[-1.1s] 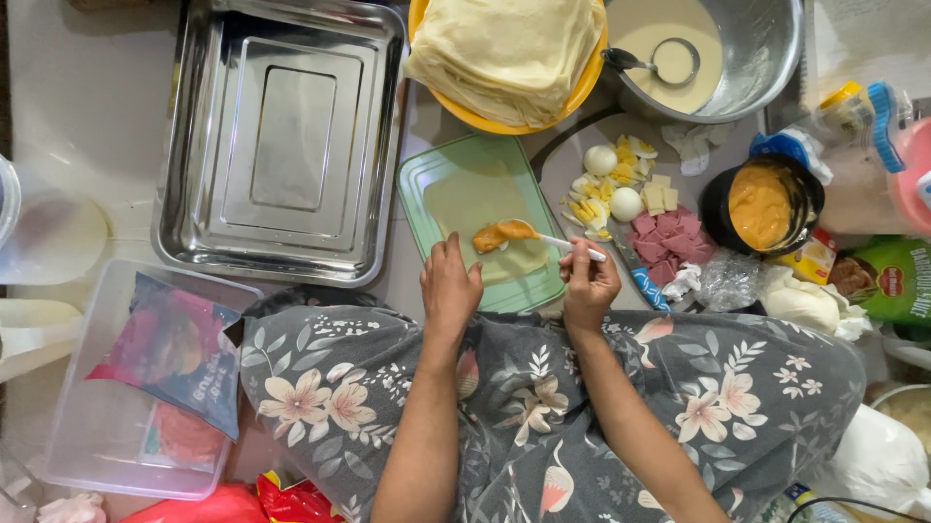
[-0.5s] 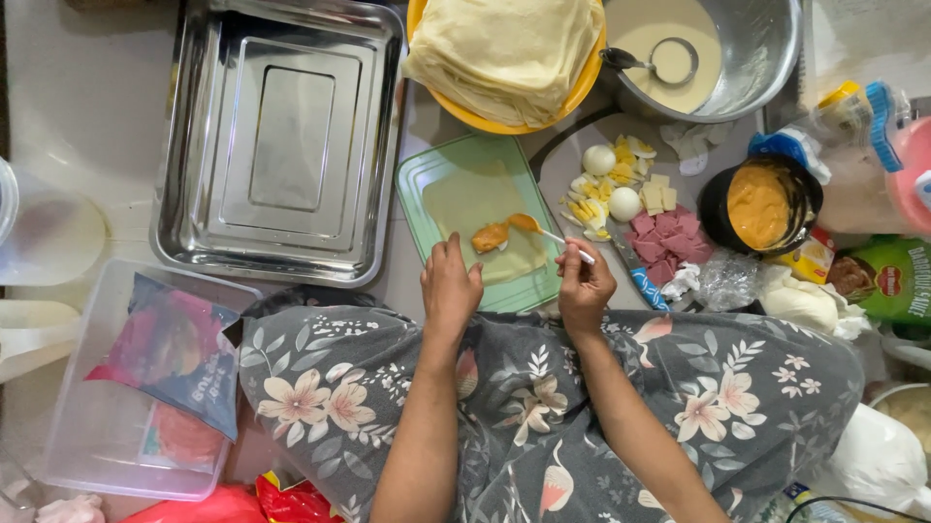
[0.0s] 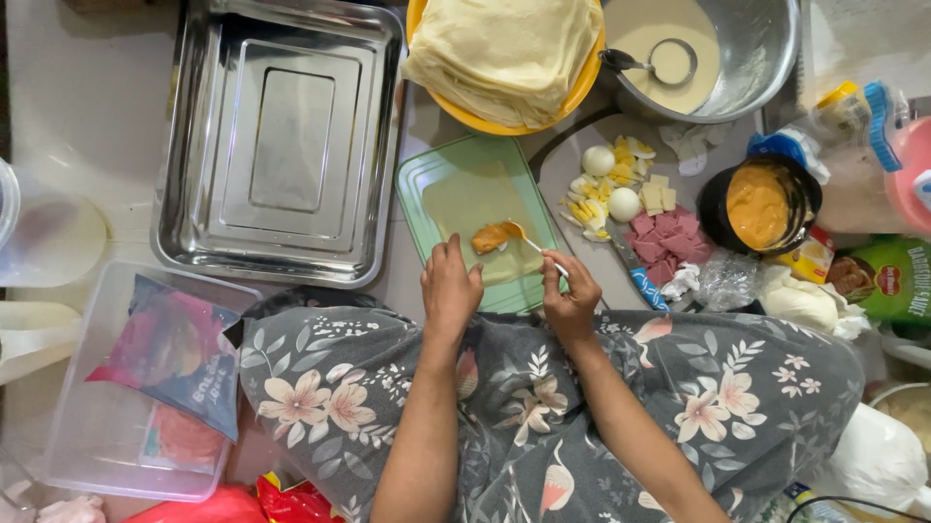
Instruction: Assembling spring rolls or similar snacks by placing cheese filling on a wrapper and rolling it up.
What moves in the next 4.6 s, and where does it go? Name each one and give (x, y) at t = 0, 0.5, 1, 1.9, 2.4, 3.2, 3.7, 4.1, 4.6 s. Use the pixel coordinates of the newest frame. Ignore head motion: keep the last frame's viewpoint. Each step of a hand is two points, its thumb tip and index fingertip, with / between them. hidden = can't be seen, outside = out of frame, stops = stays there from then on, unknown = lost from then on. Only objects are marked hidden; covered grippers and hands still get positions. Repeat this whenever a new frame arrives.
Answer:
white plastic spoon: (535, 248) (558, 238) (551, 243) (522, 252) (530, 250) (551, 244) (636, 225) (762, 248) (763, 247)
left hand: (481, 268)/(456, 236) (480, 267)/(456, 234) (485, 272)/(470, 240) (476, 275)/(462, 243) (483, 274)/(467, 240) (484, 272)/(470, 240) (570, 259)/(567, 228) (687, 283)/(693, 256) (547, 289)/(549, 268)
right hand: (548, 257)/(543, 250) (595, 242)/(585, 240) (588, 244)/(579, 242) (547, 257)/(542, 253) (557, 256)/(549, 254) (592, 246)/(582, 245) (679, 244)/(671, 242) (789, 261)/(804, 271) (583, 276)/(586, 268)

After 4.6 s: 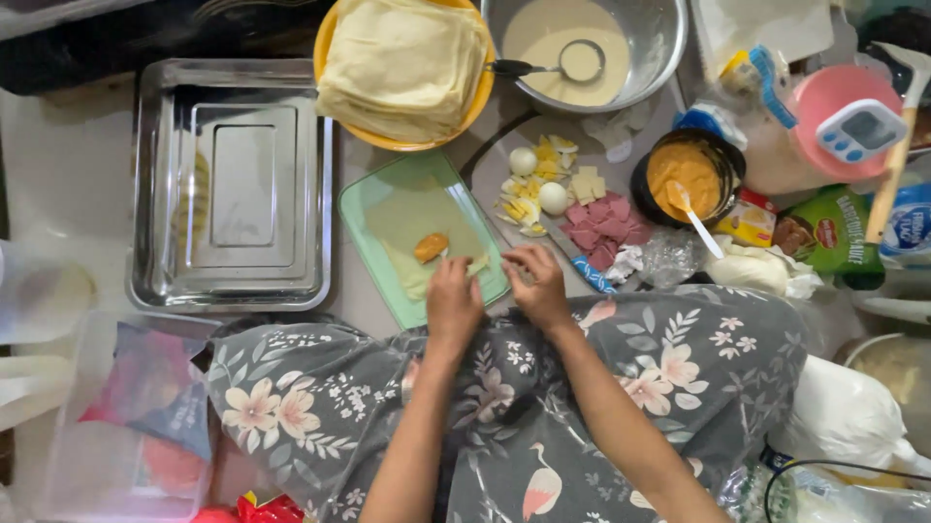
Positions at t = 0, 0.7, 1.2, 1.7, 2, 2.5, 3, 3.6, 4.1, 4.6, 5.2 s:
thin pale crepe wrapper: (423, 238) (416, 236) (407, 224) (404, 219) (405, 220) (408, 224) (407, 223) (431, 219) (432, 232) (420, 236) (407, 234)
left hand: (475, 282)/(473, 262) (432, 299)/(419, 284) (406, 270)/(407, 259) (409, 257)/(406, 241) (399, 247)/(397, 244) (394, 250)/(379, 244) (392, 256)/(384, 253) (411, 207)/(420, 200) (439, 194)/(444, 197) (419, 202)/(431, 194) (400, 198)/(404, 198)
right hand: (502, 265)/(501, 256) (465, 263)/(464, 260) (455, 236)/(447, 234) (438, 212)/(431, 211) (436, 210)/(431, 207) (439, 213)/(441, 203) (456, 219)/(452, 214) (465, 233)/(468, 227) (465, 236)/(469, 232) (450, 236)/(450, 230) (431, 240)/(429, 234)

